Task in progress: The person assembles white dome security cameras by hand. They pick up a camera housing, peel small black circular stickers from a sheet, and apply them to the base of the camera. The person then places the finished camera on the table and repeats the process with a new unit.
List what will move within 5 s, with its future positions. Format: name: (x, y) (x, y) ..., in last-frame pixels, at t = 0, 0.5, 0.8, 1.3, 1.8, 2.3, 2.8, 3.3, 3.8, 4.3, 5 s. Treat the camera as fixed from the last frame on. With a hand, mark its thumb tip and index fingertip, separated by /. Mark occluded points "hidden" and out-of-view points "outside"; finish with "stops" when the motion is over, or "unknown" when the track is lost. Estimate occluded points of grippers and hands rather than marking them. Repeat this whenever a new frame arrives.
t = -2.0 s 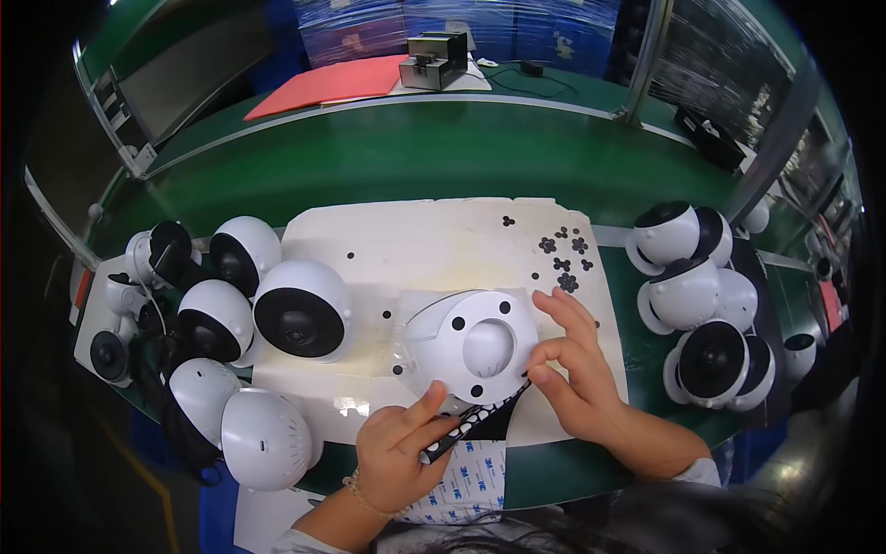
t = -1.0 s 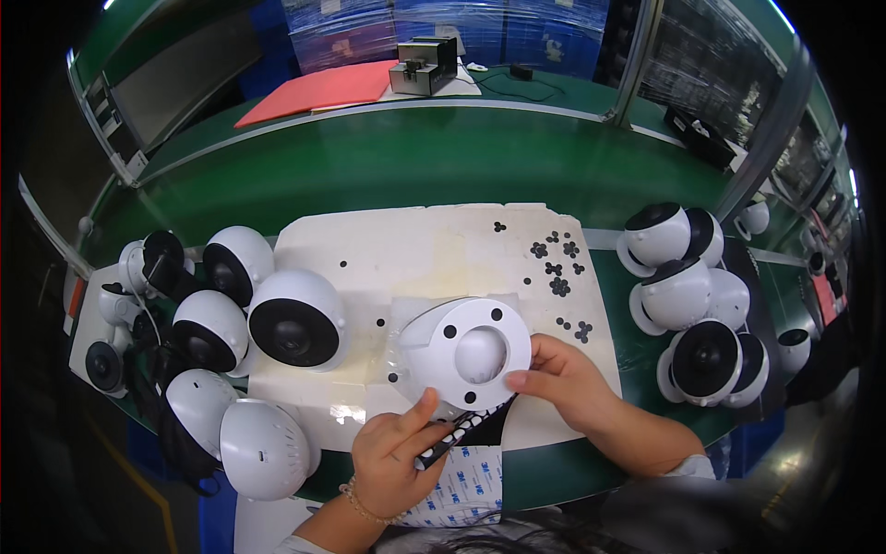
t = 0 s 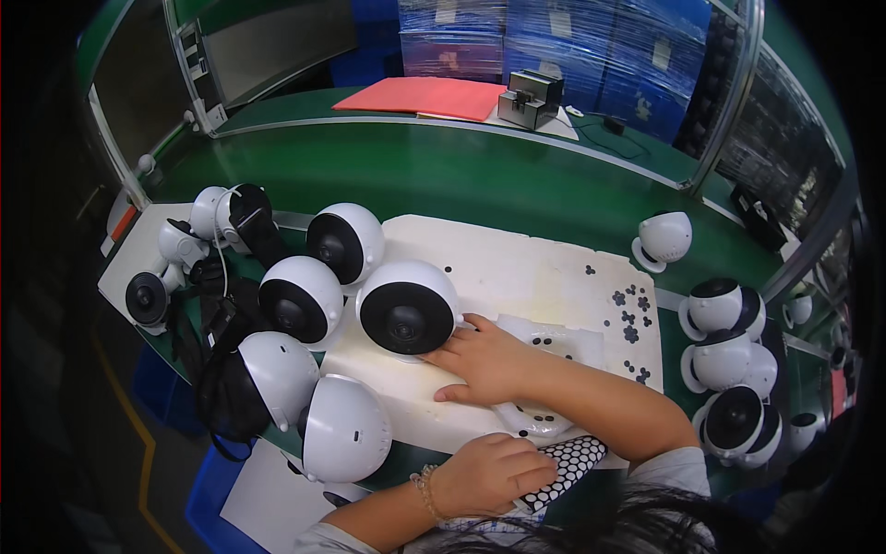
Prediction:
white dome camera: (408, 309) (510, 337) (558, 371) (569, 371) (569, 371) (569, 371) (569, 371) (568, 377) (569, 375) (560, 375) (559, 376)
black dot sticker sheet: (565, 468) (559, 467) (541, 442) (532, 443) (532, 439) (519, 447) (534, 437) (543, 447) stops
left hand: (520, 486)/(556, 470) (519, 485)/(556, 467) (521, 455)/(519, 435) (514, 451)/(496, 441) (511, 451)/(492, 443) (514, 454)/(502, 442) (516, 450)/(506, 438) (512, 457)/(526, 442) (514, 458)/(528, 440) (519, 464)/(528, 445) (520, 456)/(529, 443)
right hand: (444, 389)/(434, 362) (551, 330)/(544, 309) (589, 356)/(588, 326) (582, 444)/(590, 418) (604, 438)/(607, 423) (569, 464)/(572, 460) (593, 449)/(618, 433) (613, 358)/(638, 295) (612, 370)/(628, 343) (577, 365)/(587, 314) (569, 419)/(567, 415)

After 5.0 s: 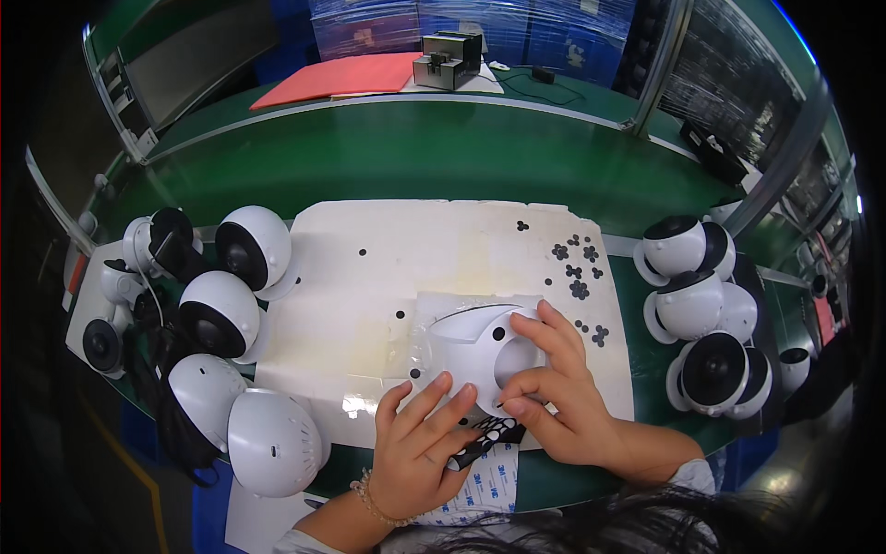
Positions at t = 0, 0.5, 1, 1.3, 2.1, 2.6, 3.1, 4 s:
white dome camera: (487, 357) (491, 357) (489, 354) (487, 352) (507, 351) (517, 352) (505, 358) (682, 195)
black dot sticker sheet: (487, 438) (485, 437) (489, 433) (489, 433) (490, 431) (491, 430) (498, 426) (534, 487)
left hand: (465, 448)/(472, 434) (464, 444)/(472, 429) (463, 441)/(469, 428) (464, 441)/(471, 430) (463, 438)/(470, 429) (465, 438)/(462, 431) (466, 441)/(467, 428) (494, 510)/(520, 496)
right hand: (509, 405)/(507, 400) (521, 418)/(511, 403) (510, 399)/(507, 395) (508, 400)/(505, 395) (532, 421)/(539, 407) (543, 394)/(543, 382) (540, 378)/(530, 348) (437, 390)/(419, 382)

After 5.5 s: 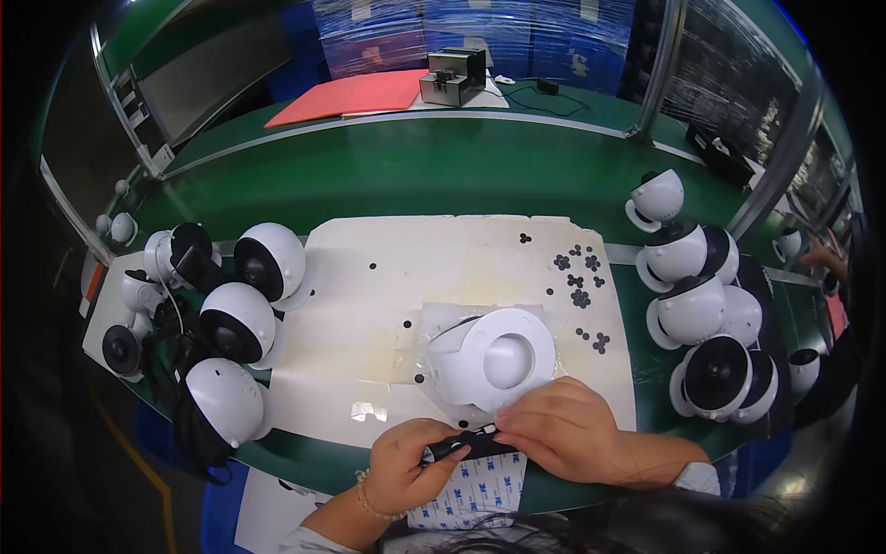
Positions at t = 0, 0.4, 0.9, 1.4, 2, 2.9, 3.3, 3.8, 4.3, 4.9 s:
white dome camera: (491, 360) (491, 360) (491, 360) (491, 362) (489, 358) (471, 359) (470, 362) (474, 362) (475, 359) (485, 360)
black dot sticker sheet: (471, 443) (466, 447) (473, 453) (509, 428) (505, 433) (498, 436) (498, 435) (495, 436) (495, 435) (489, 444)
left hand: (462, 449)/(455, 433) (466, 451)/(469, 433) (465, 458)/(473, 437) (454, 452)/(476, 426) (452, 456)/(473, 429) (456, 457)/(475, 430) (456, 454)/(473, 429) (456, 450)/(476, 424) stops
right hand: (508, 442)/(504, 427) (506, 450)/(492, 442) (494, 460)/(490, 430) (551, 331)/(578, 247) (538, 334)/(555, 267) (500, 350)/(497, 282) (499, 353)/(490, 302) (512, 411)/(511, 401) (512, 407)/(513, 403) (506, 447)/(499, 425)

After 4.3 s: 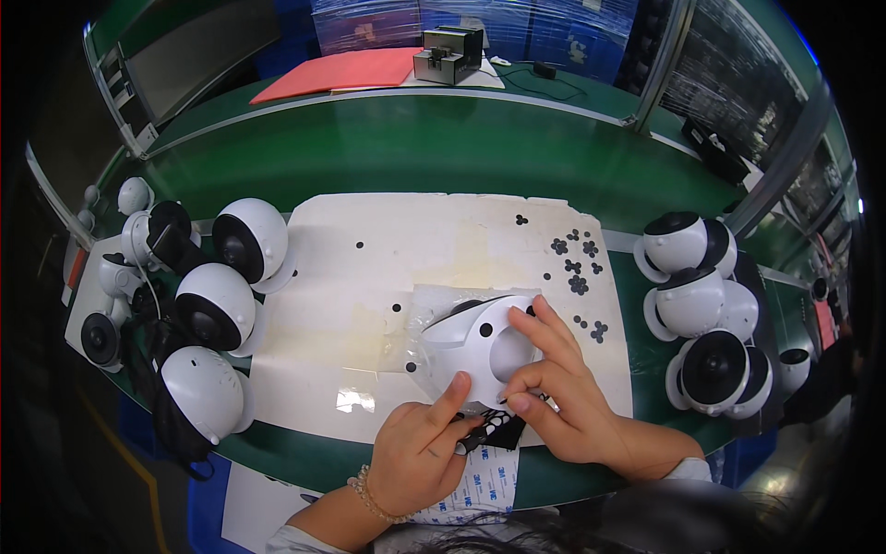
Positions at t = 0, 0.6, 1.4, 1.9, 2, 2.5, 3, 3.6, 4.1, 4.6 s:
white dome camera: (482, 352) (488, 352) (485, 354) (488, 353) (487, 353) (483, 352) (549, 158) (587, 171) stops
white dome camera: (251, 241) (251, 241) (251, 241) (251, 241) (251, 241) (251, 241) (251, 241) (249, 240) (459, 321) (485, 350)
black dot sticker sheet: (491, 429) (485, 439) (504, 422) (502, 424) (500, 424) (498, 424) (513, 437) (495, 435) (520, 446) (483, 441)
left hand: (449, 442)/(470, 417) (454, 443)/(477, 419) (447, 437)/(479, 423) (445, 440)/(479, 422) (445, 442)/(476, 422) (445, 440)/(476, 417) (462, 457)/(492, 439) (473, 472)/(498, 450) (471, 471)/(494, 444) (452, 451)/(463, 426)
right hand: (513, 401)/(513, 396) (506, 444)/(499, 421) (550, 418)/(549, 408) (545, 385)/(540, 377) (545, 387)/(541, 378) (541, 384)/(531, 353) (536, 208)/(536, 194) (286, 310)/(272, 283) (520, 273)/(502, 257) (509, 447)/(509, 417)

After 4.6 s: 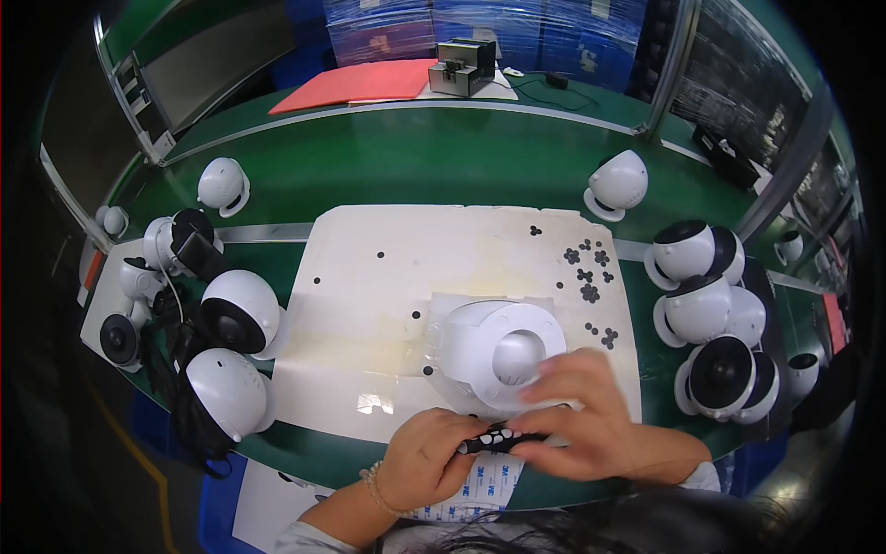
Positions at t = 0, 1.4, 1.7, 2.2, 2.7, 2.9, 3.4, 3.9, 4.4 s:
black dot sticker sheet: (498, 440) (499, 433) (519, 431) (520, 430) (519, 429) (520, 430) (513, 433) stops
left hand: (469, 450)/(480, 426) (481, 455)/(450, 453) (487, 440)/(464, 430) (480, 439)/(464, 432) (481, 440)/(477, 425) (484, 442)/(480, 424) (484, 441)/(480, 425) (490, 436)/(479, 427) (491, 433)/(469, 434)
right hand: (523, 444)/(523, 415) (500, 494)/(487, 492) (563, 342)/(592, 272) (561, 345)/(582, 281) (544, 345)/(561, 291) (523, 341)/(537, 281) (533, 369)/(524, 344) (513, 404)/(512, 401) (517, 430)/(520, 396)

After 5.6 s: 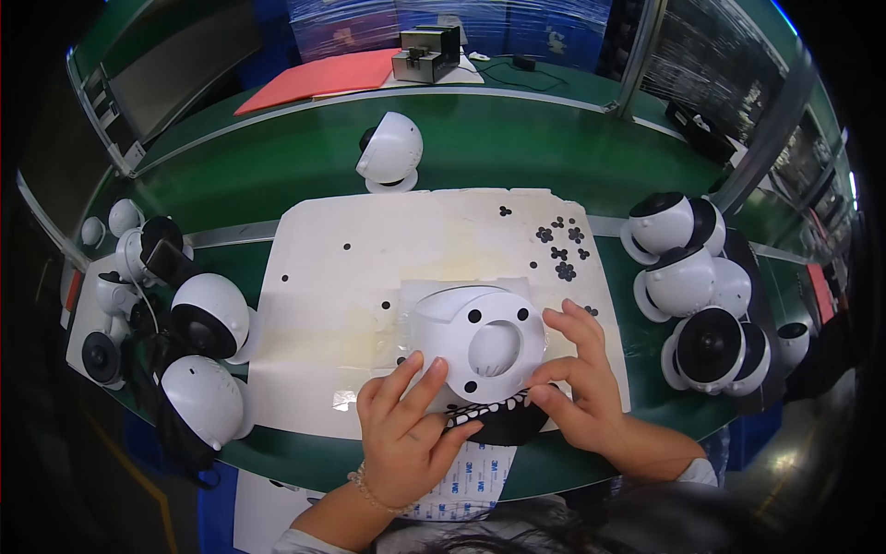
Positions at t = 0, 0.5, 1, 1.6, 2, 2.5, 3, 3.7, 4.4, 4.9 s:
white dome camera: (476, 342) (479, 341) (477, 338) (477, 339) (478, 338) (442, 187) (465, 149) stops
white dome camera: (390, 151) (390, 151) (390, 151) (390, 151) (390, 151) (390, 151) (532, 155) (492, 294) (477, 342) (477, 342)
black dot sticker sheet: (501, 415) (500, 415) (500, 415) (497, 415) (503, 411) (501, 430) (512, 425) (496, 431) (468, 421) (465, 416)
left hand: (470, 425)/(435, 432) (471, 422)/(436, 429) (469, 420)/(436, 427) (468, 423)/(437, 424) (467, 420)/(436, 424) (470, 465)/(460, 438) (483, 460)/(495, 420) (454, 452)/(476, 423) (443, 430)/(425, 418) (433, 429)/(410, 419)
right hand: (532, 393)/(530, 383) (522, 390)/(521, 380) (524, 384)/(527, 373) (525, 385)/(524, 375) (553, 362)/(561, 325) (467, 234)/(463, 212) (490, 204)/(507, 181) (572, 259)/(556, 255) (509, 419)/(506, 385) (537, 417)/(538, 391)

